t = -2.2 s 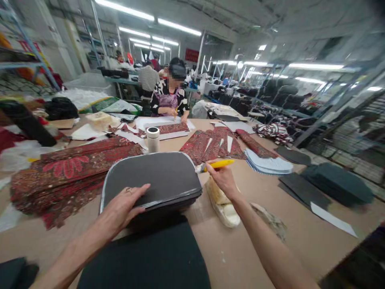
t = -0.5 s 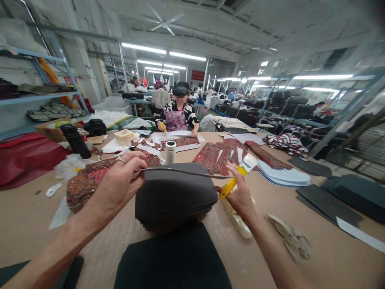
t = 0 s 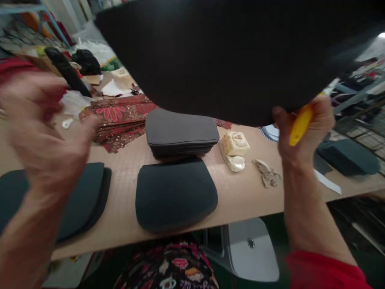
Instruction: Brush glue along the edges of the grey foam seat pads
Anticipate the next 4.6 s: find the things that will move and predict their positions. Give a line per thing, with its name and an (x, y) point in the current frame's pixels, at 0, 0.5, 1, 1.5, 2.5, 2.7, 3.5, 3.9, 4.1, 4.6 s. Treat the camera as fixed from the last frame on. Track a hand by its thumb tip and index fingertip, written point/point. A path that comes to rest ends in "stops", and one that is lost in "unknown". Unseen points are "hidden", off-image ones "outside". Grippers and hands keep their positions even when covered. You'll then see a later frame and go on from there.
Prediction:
yellow-handled glue brush: (304, 120) (369, 217) (253, 202) (226, 184) (222, 183) (221, 183) (220, 182) (220, 184) (221, 184) (219, 181)
grey foam seat pad: (235, 52) (280, 130) (194, 179) (177, 183) (177, 185) (176, 185) (176, 185) (180, 186) (181, 186) (175, 191)
right hand: (272, 111)/(285, 102) (322, 191)/(348, 177) (235, 199)/(235, 187) (212, 188)/(217, 173) (210, 188)/(214, 174) stops

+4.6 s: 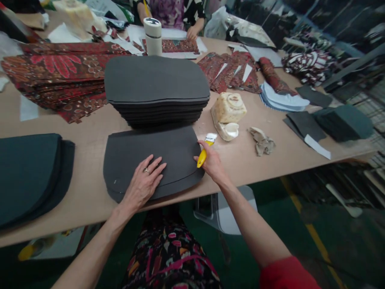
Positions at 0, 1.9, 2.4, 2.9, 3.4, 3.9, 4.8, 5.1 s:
yellow-handled glue brush: (205, 151) (205, 161) (206, 163) (205, 164) (205, 164) (206, 161) (214, 159) (194, 157)
grey foam seat pad: (154, 165) (156, 150) (165, 153) (165, 152) (165, 151) (165, 151) (158, 158) (156, 174)
right hand: (196, 158)/(197, 143) (196, 161)/(198, 152) (195, 166)/(196, 157) (195, 165)/(194, 159) (195, 167)/(194, 159) (197, 164)/(195, 158) (198, 161)/(201, 156) (184, 161)/(183, 155)

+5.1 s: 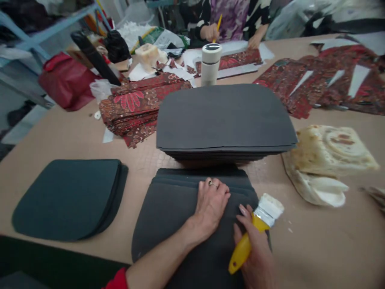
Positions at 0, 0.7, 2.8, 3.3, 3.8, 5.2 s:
yellow-handled glue brush: (255, 231) (256, 230) hidden (273, 229) (252, 231) (241, 212)
grey foam seat pad: (196, 237) (190, 239) (158, 221) (191, 233) (188, 239) (202, 243)
left hand: (226, 195)/(227, 194) (167, 203)/(166, 186) (148, 202)/(146, 187) (147, 201)/(149, 187) (152, 206)/(165, 192) (191, 234)/(187, 208)

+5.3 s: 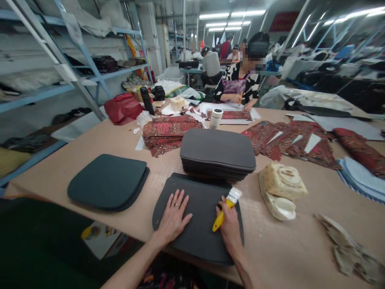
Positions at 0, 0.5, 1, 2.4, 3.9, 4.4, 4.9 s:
yellow-handled glue brush: (226, 209) (241, 223) (209, 213) (242, 215) (190, 132) (191, 122) (200, 116)
grey foam seat pad: (197, 221) (192, 217) (186, 215) hidden hidden hidden hidden
dark green seat panel: (108, 181) (108, 181) (106, 183) (195, 207) (177, 172) stops
left hand: (186, 213)/(185, 195) (164, 194)/(162, 188) (119, 186)/(119, 188) (174, 206)/(182, 204) (206, 164)/(210, 156) stops
right hand: (219, 211)/(219, 206) (226, 217)/(237, 210) (192, 214)/(200, 203) (230, 215)/(234, 203) (181, 133)/(183, 135) (184, 123)/(187, 127) (194, 117)/(197, 121)

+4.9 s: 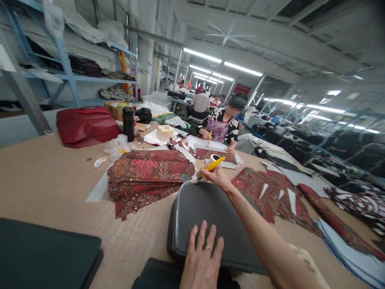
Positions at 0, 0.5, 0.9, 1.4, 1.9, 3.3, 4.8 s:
yellow-handled glue brush: (208, 169) (257, 182) (264, 185) (274, 196) (281, 206) (227, 252) (382, 283)
left hand: (219, 256)/(222, 239) (213, 248)/(225, 237) (206, 245)/(224, 236) (208, 245)/(225, 236) (206, 242)/(222, 235) (178, 224)/(191, 207) (188, 242)/(194, 217)
right hand: (201, 170)/(202, 174) (249, 180)/(248, 184) (257, 183)/(253, 187) (268, 194)/(263, 195) (276, 202)/(269, 203) (212, 247)/(207, 253) (340, 261)/(344, 283)

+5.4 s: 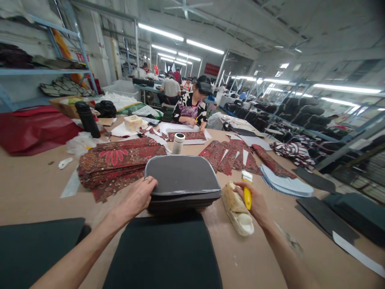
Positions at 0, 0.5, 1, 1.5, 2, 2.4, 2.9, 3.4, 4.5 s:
yellow-handled glue brush: (247, 191) (246, 192) (292, 258) outside (232, 285) (229, 283) (230, 285) (228, 282) (229, 272)
grey foam seat pad: (182, 175) (175, 171) (204, 213) (176, 275) (169, 276) (169, 275) (169, 276) (170, 277) (171, 272)
left hand: (145, 193)/(155, 190) (130, 179)/(121, 173) (119, 283)/(132, 224) outside/(106, 257) outside/(95, 253) outside/(97, 252) outside/(100, 251) outside/(132, 264) outside
right hand: (235, 187)/(234, 184) (228, 196)/(233, 180) (258, 245)/(259, 227) outside/(227, 271) (215, 288)/(221, 266) (214, 288)/(220, 267) outside/(220, 272) outside/(219, 270) (217, 281)/(221, 264)

